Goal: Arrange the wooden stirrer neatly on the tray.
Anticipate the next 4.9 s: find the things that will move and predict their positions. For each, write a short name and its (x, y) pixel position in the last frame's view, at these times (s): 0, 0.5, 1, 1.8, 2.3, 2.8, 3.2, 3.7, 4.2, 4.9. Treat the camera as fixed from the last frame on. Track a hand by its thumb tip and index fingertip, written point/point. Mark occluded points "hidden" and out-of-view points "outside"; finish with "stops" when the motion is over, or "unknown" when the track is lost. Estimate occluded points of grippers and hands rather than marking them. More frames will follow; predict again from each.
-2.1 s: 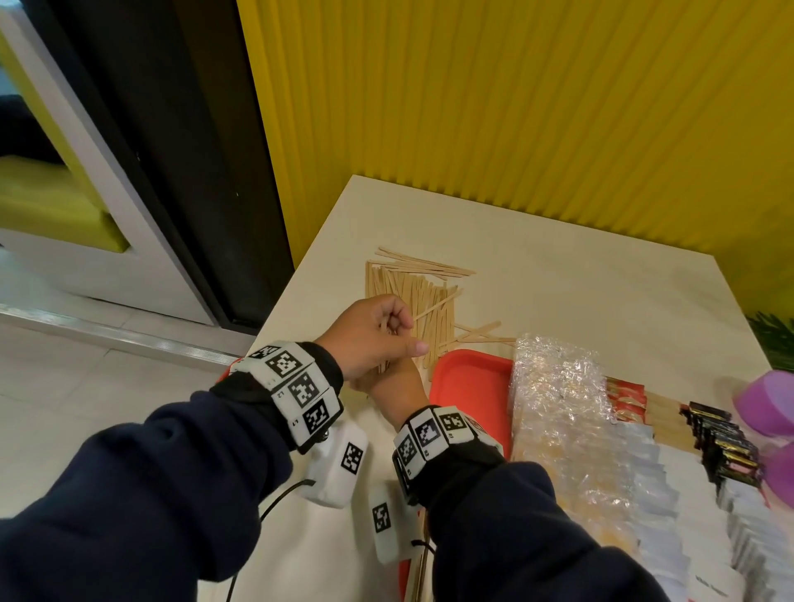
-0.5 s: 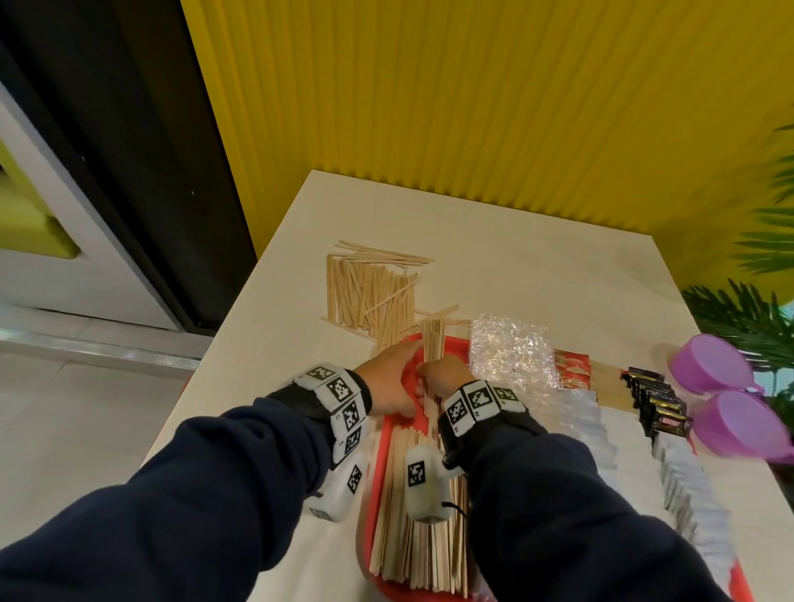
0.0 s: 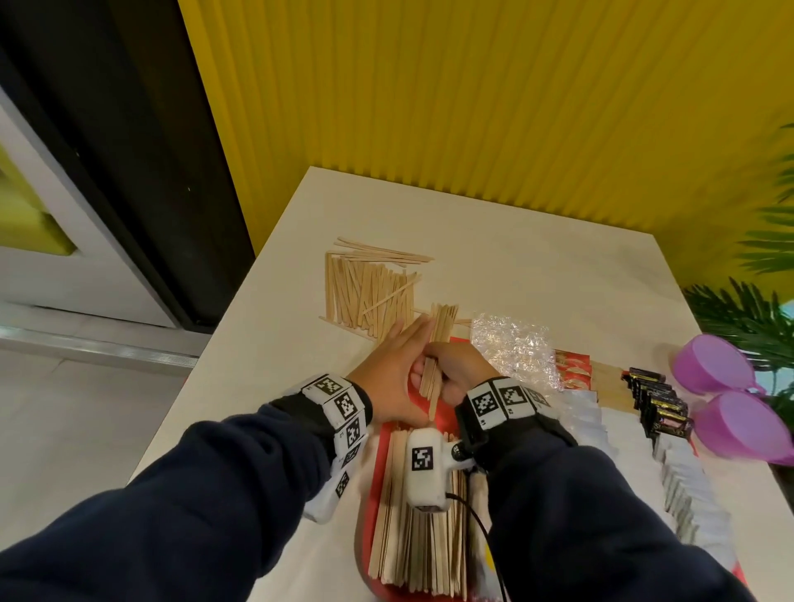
bundle of wooden stirrers: (437, 357) (437, 363) (432, 372) (420, 378) stops
left hand: (438, 424)/(430, 313) (446, 430)/(438, 323) (417, 414)/(418, 342) (412, 411)/(411, 354) (414, 415)/(418, 353) (409, 382)/(410, 361) (358, 343)/(352, 285) (389, 350)/(378, 292) (377, 314)/(354, 277) (405, 352)/(402, 303)
right hand: (420, 348)/(415, 354) (421, 345)/(410, 357) (418, 371)/(410, 362) (430, 392)/(410, 378) (435, 381)/(429, 377) (438, 353)/(425, 352) (435, 278)/(440, 288) (411, 269)/(424, 298) (399, 266)/(408, 291) (395, 291)/(412, 333)

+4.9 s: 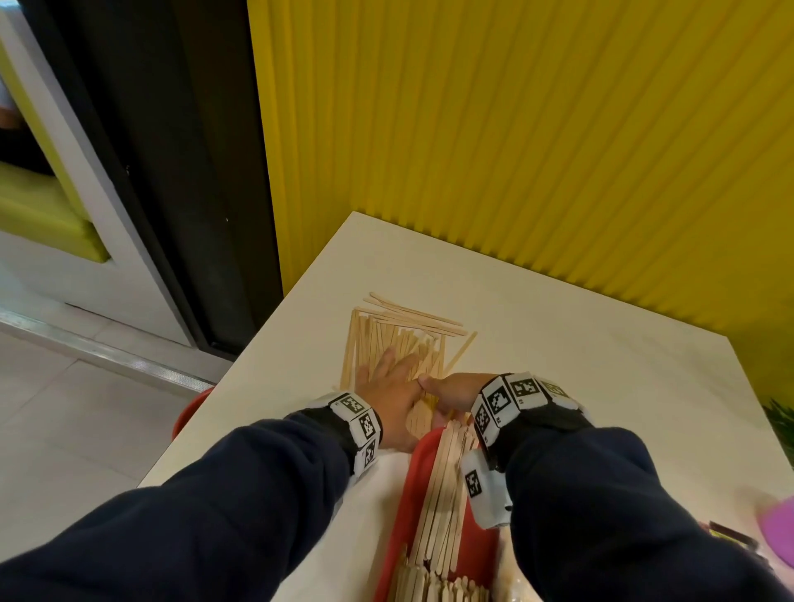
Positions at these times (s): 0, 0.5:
left hand: (426, 447)/(429, 383) (427, 430)/(428, 419)
right hand: (424, 372)/(436, 424) (486, 367)/(485, 376)

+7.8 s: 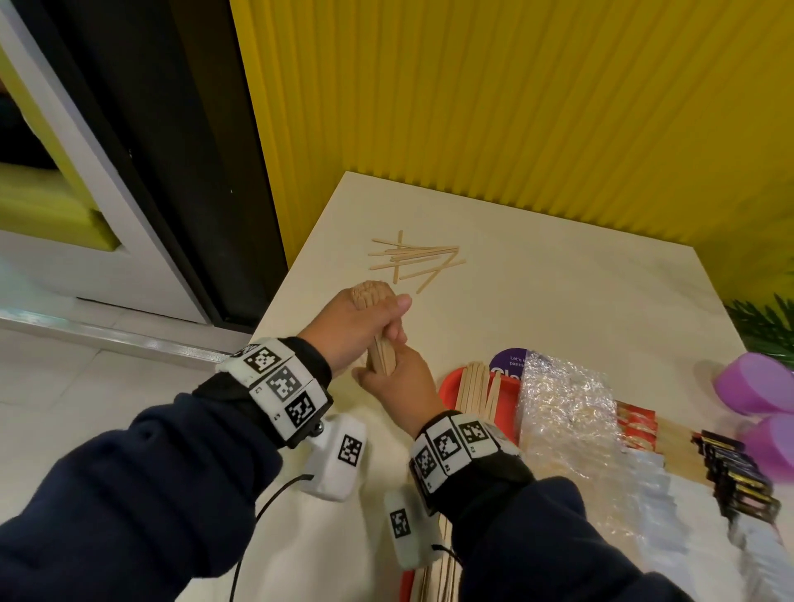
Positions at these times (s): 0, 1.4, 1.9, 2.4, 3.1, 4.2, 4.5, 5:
large bundle of wooden stirrers: (377, 325) (507, 413) (495, 407) (495, 403) (489, 423) stops
left hand: (405, 298)/(394, 323) (480, 362)/(459, 373) (483, 366)/(462, 382) (486, 369)/(463, 387) (488, 371)/(485, 391) (470, 385)/(466, 397) (466, 418)/(462, 432) (466, 416)/(459, 425)
right hand: (358, 369)/(361, 357) (479, 417)/(484, 421) (472, 408)/(468, 411) (476, 408)/(469, 411) (482, 415)/(481, 421) (482, 428)/(477, 428) (480, 434)/(474, 432) (494, 370)/(487, 340)

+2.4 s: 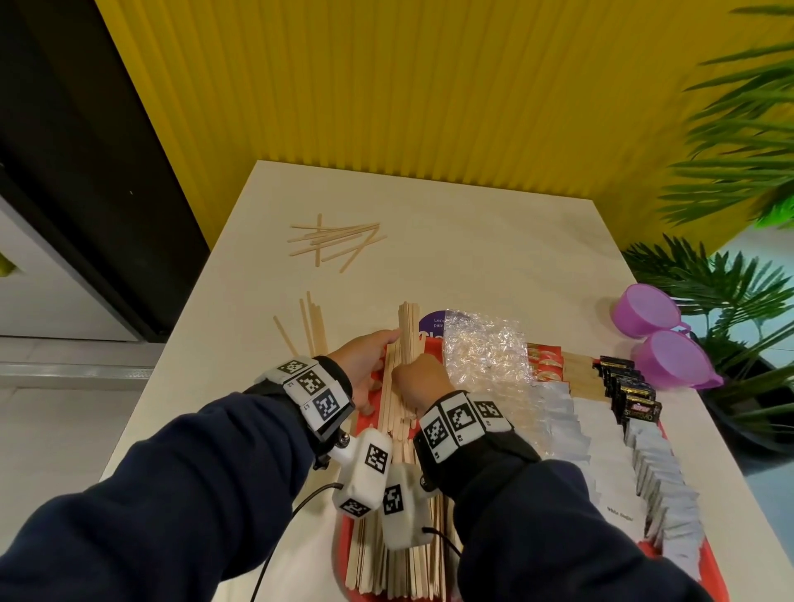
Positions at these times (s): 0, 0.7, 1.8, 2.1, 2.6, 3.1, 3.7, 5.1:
large bundle of wooden stirrers: (409, 360) (404, 378) (403, 383) (402, 383) (406, 383) stops
left hand: (402, 331)/(390, 353) (404, 332)/(407, 352) (389, 348)/(389, 361) (390, 380)/(387, 393) (391, 379)/(384, 387) (381, 382)/(366, 386) (390, 385)/(377, 386) (387, 377)/(382, 380)
right hand: (399, 369)/(395, 374) (405, 375)/(404, 380) (407, 386)/(406, 388) (406, 393)/(404, 393) (414, 332)/(408, 306) (407, 334)/(406, 316) (414, 386)/(402, 395) (412, 348)/(392, 356)

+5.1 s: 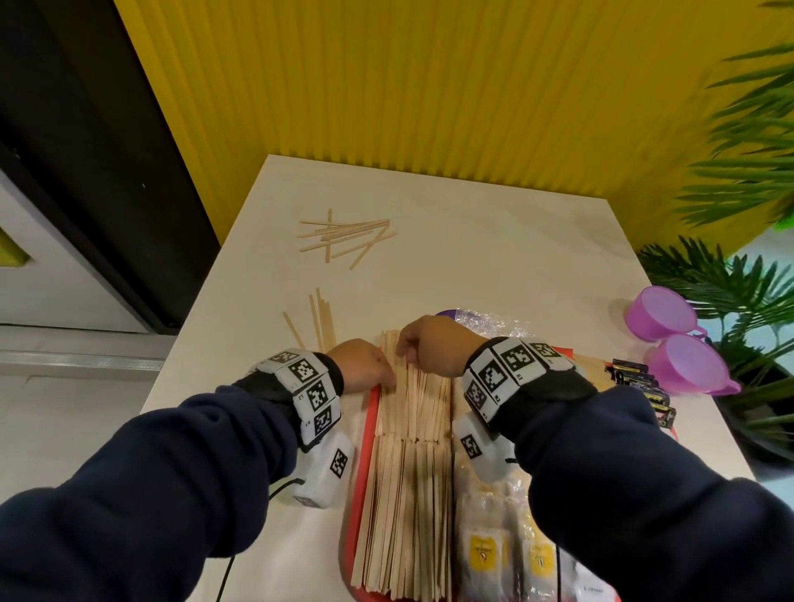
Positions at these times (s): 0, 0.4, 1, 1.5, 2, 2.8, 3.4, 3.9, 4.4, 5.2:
few wooden stirrers: (321, 321) (323, 324) (314, 311) (310, 327) (321, 338) (463, 274) (493, 281) (503, 286) (492, 298) (458, 359)
small bunch of wooden stirrers: (345, 233) (345, 233) (345, 233) (345, 233) (345, 233) (345, 233) (358, 231) (358, 240) (353, 272) (323, 382)
left hand: (397, 376)/(391, 378) (335, 341)/(283, 315) (301, 331)/(296, 326) (295, 336)/(293, 347) (312, 351)/(302, 344) (359, 276)/(346, 260) (368, 261)/(334, 218) (335, 248)/(328, 248) (328, 286)/(325, 286) (289, 413)/(286, 411)
right hand: (422, 347)/(401, 354) (370, 312)/(359, 310) (380, 324)/(370, 316) (384, 346)/(372, 340) (368, 341)/(363, 342) (453, 262)/(439, 266) (481, 262)/(470, 270) (489, 269)/(479, 281) (475, 275)/(462, 284) (444, 328)/(431, 340)

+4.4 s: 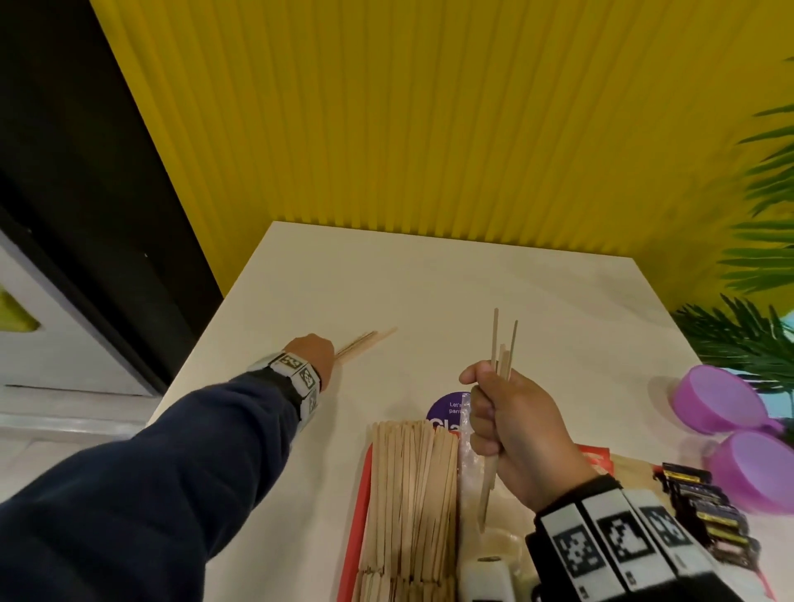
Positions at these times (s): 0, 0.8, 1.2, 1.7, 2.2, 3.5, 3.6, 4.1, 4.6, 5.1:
few wooden stirrers: (498, 410) (455, 480) (449, 490) (438, 486) (445, 485) (417, 446) (434, 441) (496, 418) (506, 439) (465, 449)
small bunch of wooden stirrers: (347, 349) (297, 497) (303, 502) (308, 500) (307, 509) (403, 467) (419, 460) (497, 422) (507, 442) (463, 454)
pair of wooden stirrers: hidden (351, 459) (351, 459) (351, 459) (351, 459) (351, 459) (351, 459) (351, 459) (364, 404) (303, 443)
left hand: (318, 367)/(316, 364) (255, 535)/(254, 530) (278, 541)/(272, 531) (280, 541)/(276, 558) (269, 543)/(270, 545) (362, 477)/(371, 454) (372, 471)/(380, 451) (335, 424)/(335, 444) (375, 417)/(347, 418) (309, 440)/(298, 429)
right hand: (480, 369)/(462, 383) (440, 441)/(421, 462) (433, 456)/(412, 474) (422, 453)/(402, 470) (430, 456)/(409, 473) (419, 389)/(400, 432) (447, 382)/(424, 417) (495, 360)/(480, 402) (502, 378)/(486, 420) (459, 392)/(443, 438)

